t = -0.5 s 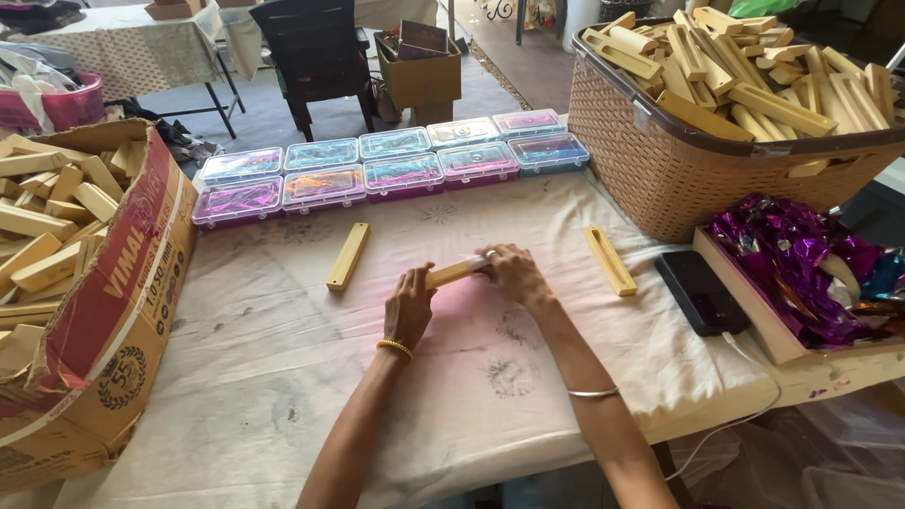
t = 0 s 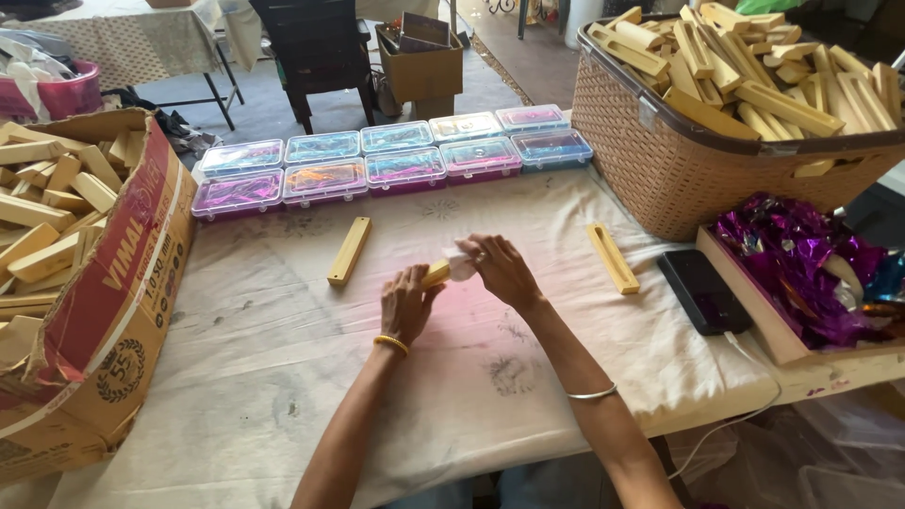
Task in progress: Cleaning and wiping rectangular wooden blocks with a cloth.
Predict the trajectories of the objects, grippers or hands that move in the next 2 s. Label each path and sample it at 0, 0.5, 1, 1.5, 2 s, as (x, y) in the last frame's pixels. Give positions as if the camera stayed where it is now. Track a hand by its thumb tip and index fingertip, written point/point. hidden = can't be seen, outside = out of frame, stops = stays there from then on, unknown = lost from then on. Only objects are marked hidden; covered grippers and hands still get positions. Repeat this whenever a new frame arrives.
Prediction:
rectangular wooden block: (443, 270) (453, 284) (439, 281) (458, 286) (458, 288)
small white cloth: (460, 260) (474, 258) (449, 244) (477, 254) (475, 259)
left hand: (443, 283)/(426, 268) (462, 293)/(444, 280) (455, 284)/(439, 277) (465, 297)/(448, 283) (459, 299)/(445, 282)
right hand: (471, 258)/(460, 239) (483, 238)/(474, 241) (446, 265)/(453, 236) (488, 229)/(479, 254) (476, 242)/(483, 267)

